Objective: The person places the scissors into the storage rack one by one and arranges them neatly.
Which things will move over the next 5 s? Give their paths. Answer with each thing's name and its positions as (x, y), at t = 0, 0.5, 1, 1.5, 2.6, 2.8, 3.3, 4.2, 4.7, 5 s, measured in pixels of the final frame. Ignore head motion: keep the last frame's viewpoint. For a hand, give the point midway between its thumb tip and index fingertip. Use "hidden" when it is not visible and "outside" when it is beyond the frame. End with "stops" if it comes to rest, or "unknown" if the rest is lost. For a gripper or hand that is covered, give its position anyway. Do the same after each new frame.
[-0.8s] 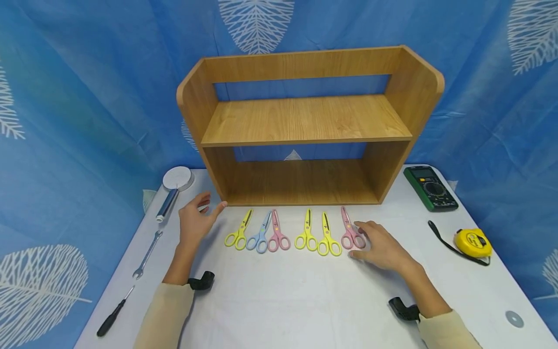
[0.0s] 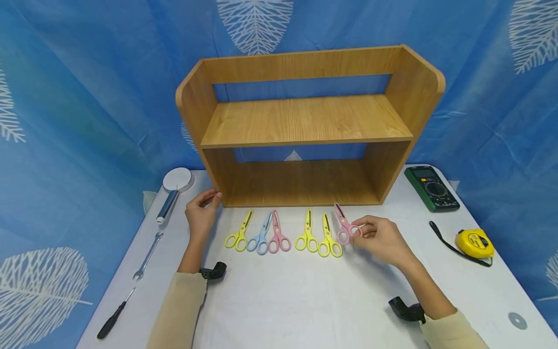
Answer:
pink craft scissors: (346, 227) (311, 169) (255, 120) (230, 125) stops
yellow craft scissors: (329, 239) (329, 239) (329, 239) (329, 239) (329, 239) (329, 239) (329, 239) (332, 239) (334, 225) (319, 177)
right hand: (355, 233) (320, 175) (258, 124) (231, 126) (301, 166) (324, 191) (340, 231) (340, 251) (344, 233) (330, 187)

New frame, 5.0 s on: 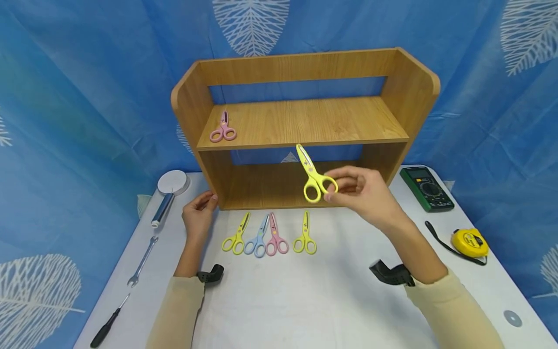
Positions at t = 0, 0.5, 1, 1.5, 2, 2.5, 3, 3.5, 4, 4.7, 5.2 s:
yellow craft scissors: (315, 178) (275, 122) (252, 126) stops
yellow craft scissors: (306, 237) (306, 237) (306, 237) (306, 237) (306, 237) (306, 237) (306, 234) (313, 230) (312, 187) (283, 123) (279, 123)
right hand: (327, 188) (281, 127) (257, 127) (268, 134) (315, 203) (316, 240) (312, 248) (320, 238) (323, 195) (290, 123) (286, 128)

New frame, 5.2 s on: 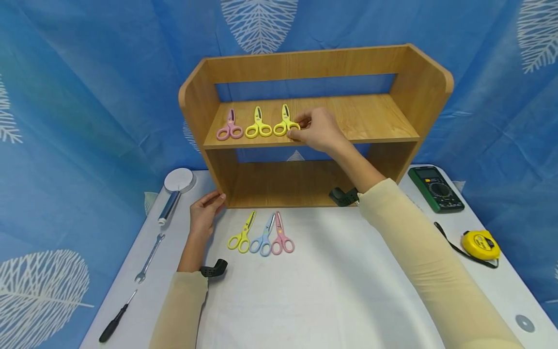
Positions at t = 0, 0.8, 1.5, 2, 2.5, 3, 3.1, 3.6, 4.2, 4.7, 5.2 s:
pink craft scissors: (281, 237) (281, 237) (281, 237) (281, 237) (286, 235) (301, 214) (309, 199) (327, 120) (316, 121) stops
right hand: (293, 127) (317, 186) (294, 238) (288, 247) (293, 244) (313, 222) (321, 207) (338, 126) (324, 122) (325, 124) (335, 158)

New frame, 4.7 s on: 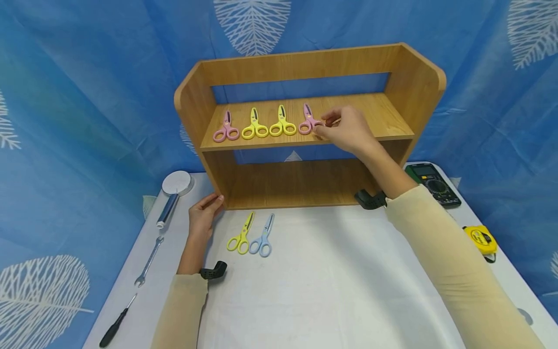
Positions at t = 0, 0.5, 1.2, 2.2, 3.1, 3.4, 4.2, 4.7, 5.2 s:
light blue craft scissors: (263, 238) (263, 238) (263, 238) (267, 236) (314, 171) (343, 121) (339, 119) stops
right hand: (320, 124) (330, 157) (280, 229) (270, 244) (326, 178) (355, 126) (348, 123) (350, 136) (294, 203)

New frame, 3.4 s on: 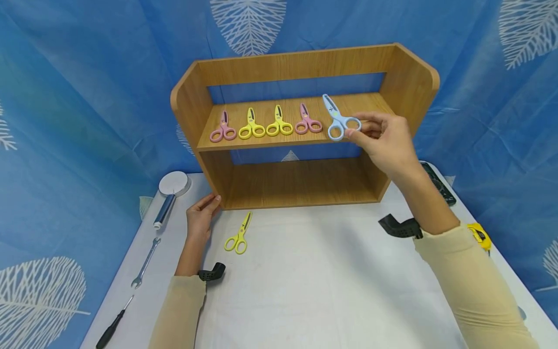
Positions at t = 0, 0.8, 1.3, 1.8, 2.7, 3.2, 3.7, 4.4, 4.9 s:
yellow craft scissors: (240, 237) (240, 237) (240, 237) (240, 237) (240, 235) (241, 235) (254, 235) (351, 140) (369, 112)
right hand: (350, 125) (344, 122) (346, 135) (291, 202) (240, 245) (245, 245) (260, 239) (362, 147) (382, 110)

